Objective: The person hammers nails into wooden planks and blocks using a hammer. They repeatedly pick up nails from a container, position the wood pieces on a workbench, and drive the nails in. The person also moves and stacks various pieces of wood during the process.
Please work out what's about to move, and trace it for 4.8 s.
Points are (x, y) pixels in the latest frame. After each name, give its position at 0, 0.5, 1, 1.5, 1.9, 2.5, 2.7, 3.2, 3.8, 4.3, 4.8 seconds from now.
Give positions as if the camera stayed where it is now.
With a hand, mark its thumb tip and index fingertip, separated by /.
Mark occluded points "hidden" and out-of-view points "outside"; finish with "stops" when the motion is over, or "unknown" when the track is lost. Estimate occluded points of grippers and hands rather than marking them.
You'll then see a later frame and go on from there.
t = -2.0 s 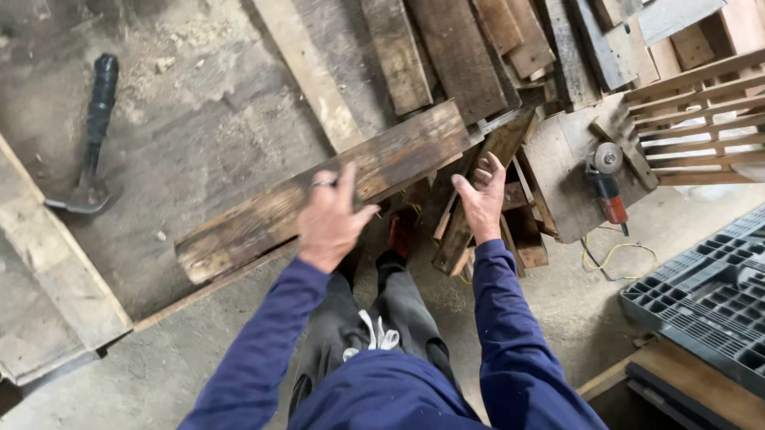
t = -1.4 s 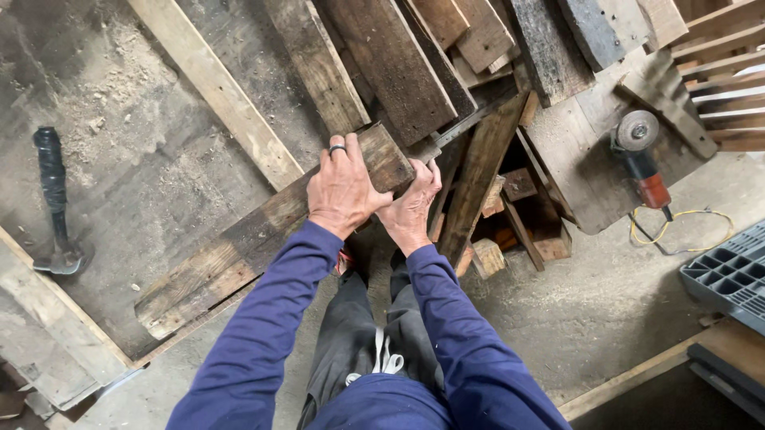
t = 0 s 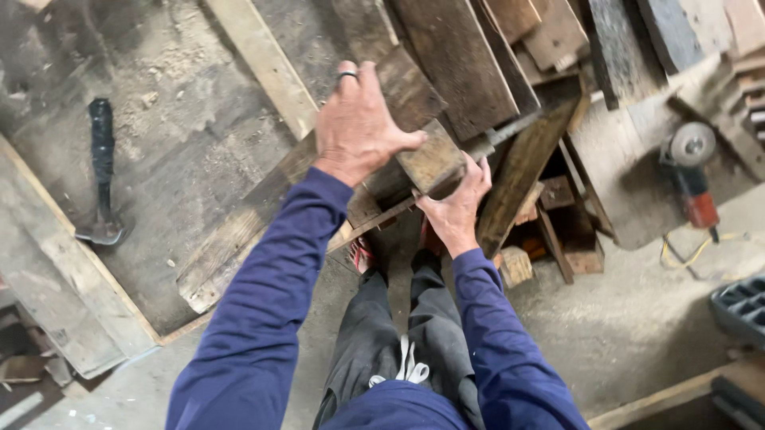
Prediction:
weathered plank with dark bands: (308, 185) (314, 198) (320, 202) (312, 189) (311, 182) (315, 183) (318, 191) (324, 201) (331, 206) (329, 202) (320, 207)
square wooden block: (430, 158) (446, 171) (445, 174) (442, 159) (419, 168) (432, 163) (444, 167) (446, 177) (452, 168) (452, 144) hidden
left hand: (424, 138)/(359, 66) (442, 164)/(395, 91) (443, 168)/(404, 101) (430, 155)/(380, 80) (432, 150)/(376, 74) (432, 153)/(384, 75) (437, 163)/(395, 86) (440, 180)/(405, 106) (435, 182)/(408, 117) (442, 185)/(408, 115) (448, 181)/(407, 111)
right hand: (416, 192)/(465, 153) (415, 190)/(467, 155) (417, 186)/(466, 148) (423, 192)/(474, 143) (401, 191)/(432, 149) (417, 199)/(458, 145) (416, 186)/(468, 139) (411, 187)/(473, 146) (416, 187)/(468, 144) stops

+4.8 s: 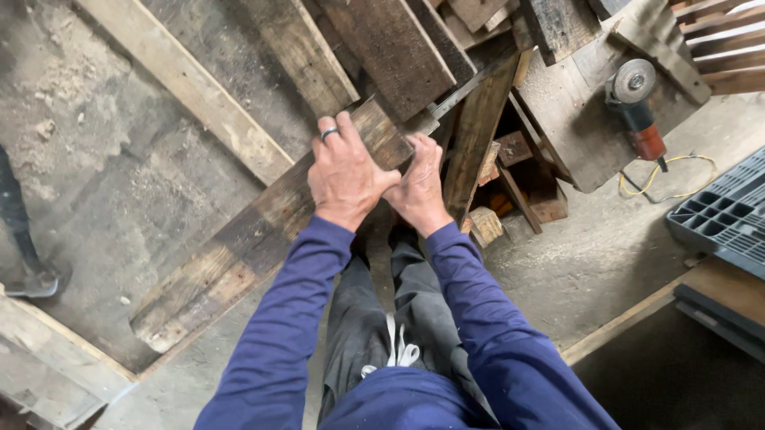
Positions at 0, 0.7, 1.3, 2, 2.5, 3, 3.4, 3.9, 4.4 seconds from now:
weathered plank with dark bands: (273, 227) (279, 213) (280, 214) (277, 218) (263, 224) (266, 232) (272, 231) (276, 233) (209, 246)
left hand: (398, 173)/(339, 111) (226, 315)/(160, 278) (228, 310)/(167, 276) (233, 311)/(166, 273) (394, 174)/(314, 94) (393, 153)/(337, 98) (397, 155)/(340, 93) (415, 149)/(344, 92) (349, 134)/(326, 115)
right hand: (380, 182)/(406, 133) (397, 154)/(399, 139) (401, 151)/(404, 138) (399, 153)/(404, 143) (386, 184)/(412, 124) (372, 170)/(404, 122) (376, 169)/(408, 119) (382, 169)/(411, 119) (407, 168)/(433, 115)

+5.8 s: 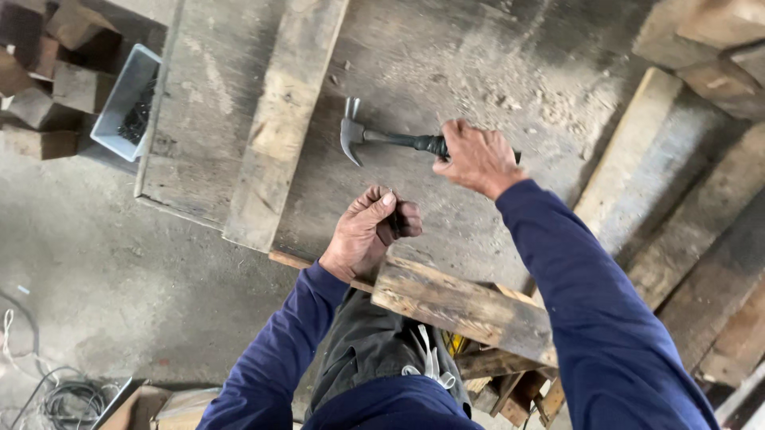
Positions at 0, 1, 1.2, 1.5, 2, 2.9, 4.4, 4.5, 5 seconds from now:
claw hammer with black taped handle: (424, 143) outside outside outside outside outside outside outside outside
bunch of dark nails: (392, 219) (618, 393) (610, 387) (608, 384) (606, 384) (621, 345) (613, 360) (613, 358) (621, 365)
left hand: (388, 198)/(394, 202) (622, 398)/(628, 395) (613, 393)/(621, 391) (611, 392)/(620, 391) (613, 393)/(621, 392) (614, 347)/(623, 346) (626, 365)/(619, 364) (625, 362)/(620, 361) (625, 374)/(629, 369)
right hand: (444, 160)/(456, 140) outside outside outside outside outside (540, 428)/(531, 429) (540, 427)/(531, 429) outside

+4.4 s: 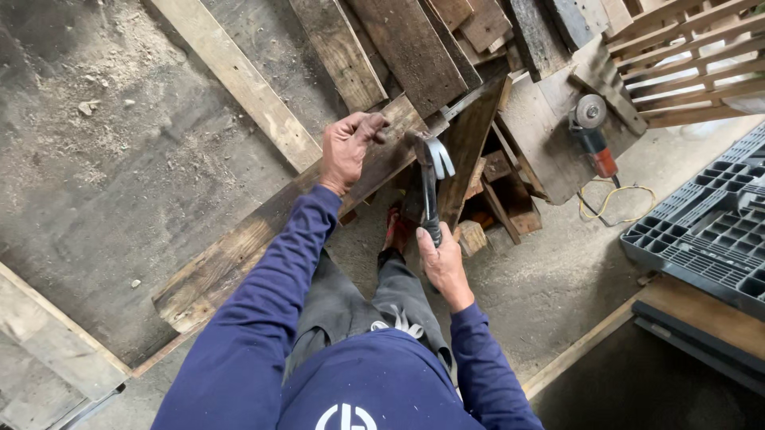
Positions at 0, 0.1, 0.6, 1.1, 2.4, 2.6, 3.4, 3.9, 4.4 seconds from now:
claw hammer with black taped handle: (430, 203) (433, 204) (435, 210) (425, 203) (548, 301) (432, 179) (342, 133) (281, 206) (275, 327)
bunch of dark nails: (373, 129) (371, 127) (376, 126) (383, 128) (340, 105) (342, 108) hidden hidden hidden
left hand: (379, 120)/(386, 124) (376, 119)/(383, 122) (386, 127)/(383, 120) (386, 122)/(389, 113) (346, 105)/(347, 102) (342, 105)/(342, 100) (362, 187)/(367, 184) (331, 264)/(330, 256) (304, 377)/(307, 370)
right hand: (420, 230)/(425, 238) (422, 230)/(426, 237) (426, 237)/(429, 246) (429, 234)/(433, 236) (463, 235)/(462, 212) (438, 205)/(439, 217) (410, 128)/(421, 97) (326, 139)/(314, 118) (312, 409)/(307, 401)

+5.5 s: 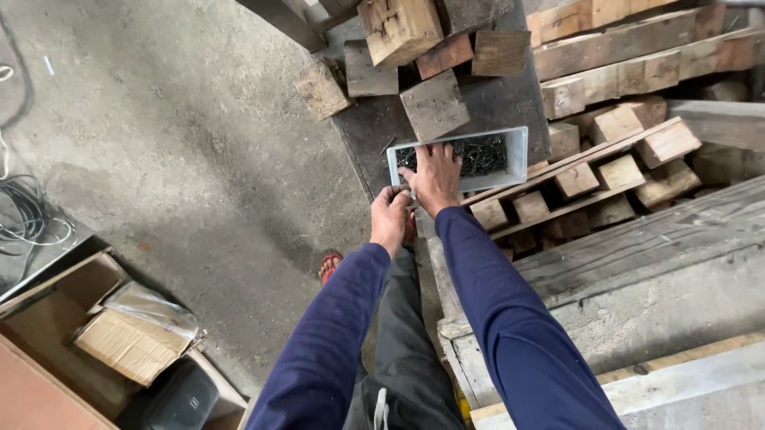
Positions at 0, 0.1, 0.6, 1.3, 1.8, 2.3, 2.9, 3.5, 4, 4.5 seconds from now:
bunch of dark nails: hidden hidden hidden (419, 184) (420, 183) (425, 184) (416, 189) (408, 183) (442, 226) (459, 332)
left hand: (405, 194)/(408, 190) (405, 194)/(408, 190) (404, 159)/(404, 171) (417, 162)/(422, 167) (415, 172)/(429, 166) (416, 166)/(428, 168) (412, 172)/(422, 165) (400, 158)/(411, 168) (426, 185)/(444, 203) (479, 287)/(479, 307)
right hand: (402, 171)/(417, 144) (406, 171)/(416, 152) (436, 169)/(432, 162) (464, 168)/(463, 157) (443, 175)/(444, 158) (459, 167)/(456, 163) (449, 165)/(454, 163) (454, 142)/(452, 140) (448, 250)/(453, 246) (472, 382)/(475, 383)

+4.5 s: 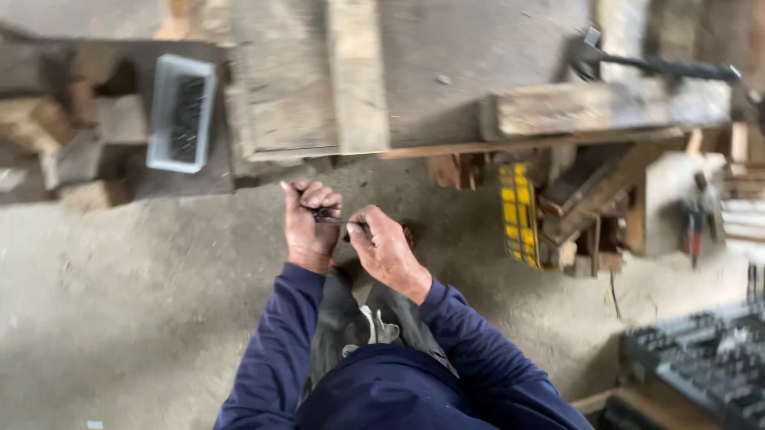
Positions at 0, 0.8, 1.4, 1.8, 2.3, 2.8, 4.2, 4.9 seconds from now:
weathered plank with dark bands: (610, 107) (610, 107) (611, 83) (600, 77) (606, 77) (609, 82) (587, 83) (583, 86)
square wooden block: (489, 117) (489, 117) hidden hidden hidden (509, 13) (525, 11) (525, 11)
left hand: (279, 183)/(298, 189) (485, 146)/(483, 158) (466, 103)/(458, 115) (450, 103)/(443, 113) (449, 95)/(444, 108) (443, 107)/(437, 118) (562, 126)/(561, 63) (556, 122)/(557, 68)
right hand: (353, 228)/(356, 225) (549, 189)/(549, 180) (484, 131)/(490, 121) (449, 144)/(458, 115) (473, 105)/(489, 64) (486, 78)/(508, 41) (545, 137)/(558, 118) (530, 133)/(532, 96)

